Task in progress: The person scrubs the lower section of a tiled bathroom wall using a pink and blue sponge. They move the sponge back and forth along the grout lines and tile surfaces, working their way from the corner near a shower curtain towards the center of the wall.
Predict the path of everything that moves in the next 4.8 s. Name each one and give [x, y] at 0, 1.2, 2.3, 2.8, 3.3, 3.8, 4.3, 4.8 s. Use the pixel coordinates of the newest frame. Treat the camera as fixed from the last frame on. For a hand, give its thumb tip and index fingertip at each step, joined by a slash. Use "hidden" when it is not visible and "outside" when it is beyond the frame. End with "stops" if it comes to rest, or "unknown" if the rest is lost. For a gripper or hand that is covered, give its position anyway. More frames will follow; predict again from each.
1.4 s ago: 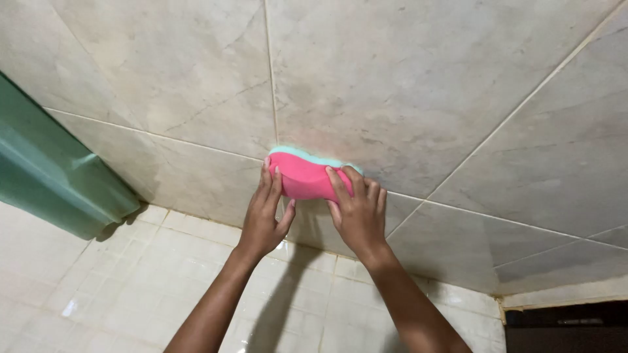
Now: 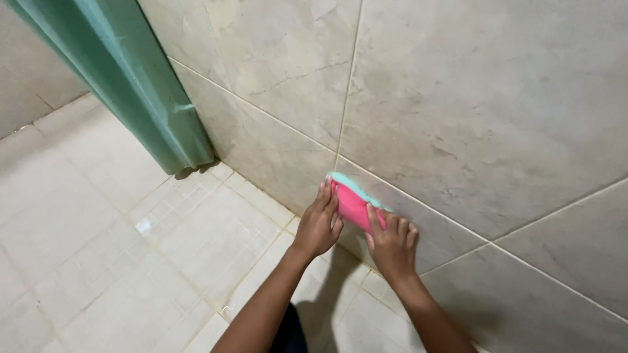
pink and blue sponge: [359, 204] [401, 214] [456, 245] [453, 290] [505, 272] [507, 312] [583, 318] outside
left hand: [339, 217]/[336, 187] [380, 235]/[370, 194] [427, 263]/[431, 227] [430, 305]/[433, 272] [470, 290]/[479, 250] [466, 323]/[483, 292] [531, 338]/[552, 295] outside/[574, 326]
right hand: [368, 232]/[369, 206] [412, 246]/[421, 221] [462, 280]/[483, 256] [471, 318]/[477, 292] [524, 312]/[544, 283] [526, 349]/[536, 321] outside outside

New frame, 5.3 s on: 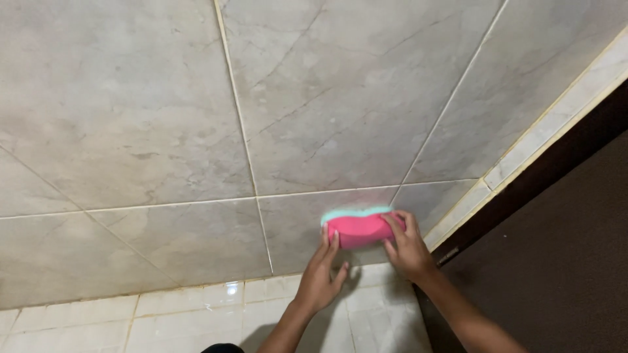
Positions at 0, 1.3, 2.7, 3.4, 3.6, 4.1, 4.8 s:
pink and blue sponge: [362, 227] [377, 204] [402, 211] [391, 215] [381, 187] [339, 213] [265, 222]
left hand: [346, 266]/[335, 227] [358, 245]/[347, 206] [390, 251]/[380, 209] [378, 250]/[369, 216] [369, 229]/[354, 190] [332, 246]/[308, 215] [265, 245]/[227, 226]
right hand: [383, 242]/[383, 214] [390, 224]/[399, 194] [418, 219]/[427, 195] [407, 226]/[414, 205] [399, 200]/[413, 176] [356, 228]/[360, 204] [290, 240]/[281, 213]

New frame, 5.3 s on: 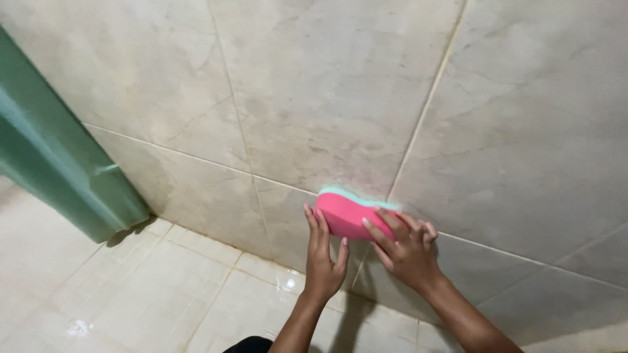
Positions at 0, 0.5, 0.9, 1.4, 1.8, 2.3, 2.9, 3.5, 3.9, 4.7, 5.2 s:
pink and blue sponge: [358, 215] [354, 224] [353, 228] [368, 218] [379, 224] [406, 218] [431, 235] [461, 242] [473, 262] [602, 273] outside
left hand: [344, 239]/[318, 206] [338, 244]/[314, 211] [341, 247]/[317, 216] [355, 248]/[335, 214] [366, 247]/[351, 217] [386, 245]/[375, 210] [405, 260]/[402, 224] [430, 268]/[429, 233] [441, 284]/[446, 252] [549, 304]/[574, 266] [566, 300]/[601, 255]
right hand: [374, 244]/[366, 221] [369, 251]/[362, 227] [372, 258]/[361, 233] [390, 245]/[383, 222] [397, 253]/[393, 229] [427, 248]/[425, 224] [456, 264]/[455, 237] [486, 270]/[487, 242] [496, 287]/[494, 260] [619, 305]/outside outside

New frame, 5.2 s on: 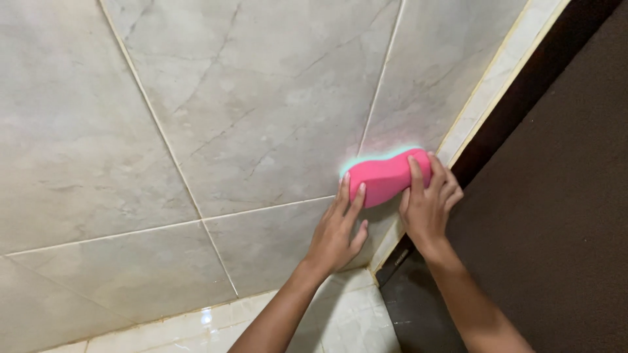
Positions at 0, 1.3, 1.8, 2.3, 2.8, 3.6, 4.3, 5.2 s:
pink and blue sponge: [387, 176] [230, 243] [136, 235] [97, 282] [18, 319] outside [136, 173] [216, 201]
left hand: [365, 224]/[362, 181] [211, 267]/[182, 245] [115, 273]/[75, 249] [100, 313]/[33, 303] [14, 347]/outside outside [83, 216]/[40, 175] [186, 242]/[164, 206]
right hand: [410, 188]/[411, 158] [260, 260]/[239, 236] [180, 250]/[146, 226] [137, 292]/[98, 277] [72, 323]/[31, 313] [83, 215]/[6, 180] [198, 189]/[165, 158] [253, 218]/[241, 192]

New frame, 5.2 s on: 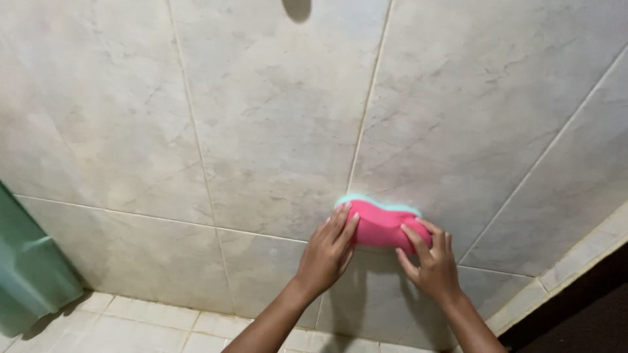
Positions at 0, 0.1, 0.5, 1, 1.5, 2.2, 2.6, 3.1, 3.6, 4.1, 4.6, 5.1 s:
pink and blue sponge: [384, 224] [387, 228] [408, 216] [388, 276] [387, 247] [364, 263] [369, 295] [391, 263] [401, 294] [410, 265] [422, 271] [423, 287]
left hand: [351, 246]/[356, 213] [358, 252]/[361, 219] [377, 235]/[381, 202] [373, 296]/[371, 267] [371, 271]/[357, 238] [350, 291]/[334, 259] [359, 319]/[347, 286] [374, 299]/[363, 263] [385, 325]/[379, 287] [390, 300]/[381, 263] [402, 304]/[392, 267] [405, 314]/[403, 279]
right hand: [400, 250]/[404, 224] [408, 253]/[412, 228] [420, 242]/[437, 211] [403, 297]/[408, 277] [406, 267]/[412, 243] [382, 286]/[386, 258] [390, 316]/[385, 292] [413, 282]/[416, 255] [421, 314]/[419, 290] [431, 285]/[432, 258] [440, 291]/[443, 265] [439, 309]/[441, 283]

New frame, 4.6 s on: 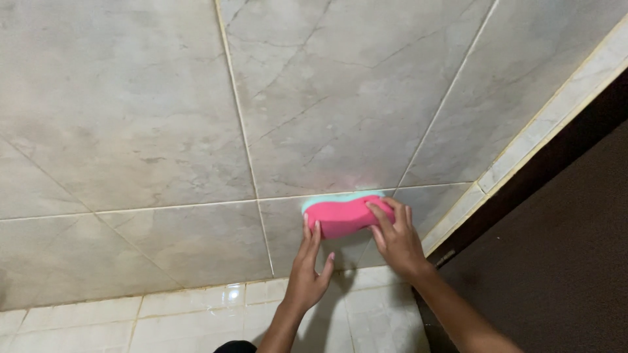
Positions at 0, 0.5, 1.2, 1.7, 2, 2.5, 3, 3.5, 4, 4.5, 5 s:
pink and blue sponge: [348, 215] [354, 228] [345, 230] [289, 216] [276, 246] [214, 225] [207, 246] [235, 245] [279, 214] [319, 230] [347, 224]
left hand: [332, 255]/[315, 219] [338, 263]/[331, 227] [336, 266]/[319, 230] [285, 247]/[253, 219] [280, 270]/[245, 248] [217, 254]/[175, 234] [218, 262]/[170, 258] [248, 269]/[207, 258] [274, 256]/[245, 225] [305, 267]/[290, 234] [325, 259]/[320, 226]
right hand: [370, 229]/[369, 202] [373, 245]/[372, 219] [366, 245]/[363, 220] [314, 233]/[311, 204] [300, 259]/[295, 235] [246, 241]/[228, 220] [237, 259]/[216, 239] [266, 258]/[249, 240] [312, 230]/[301, 207] [342, 241]/[337, 221] [370, 238]/[370, 217]

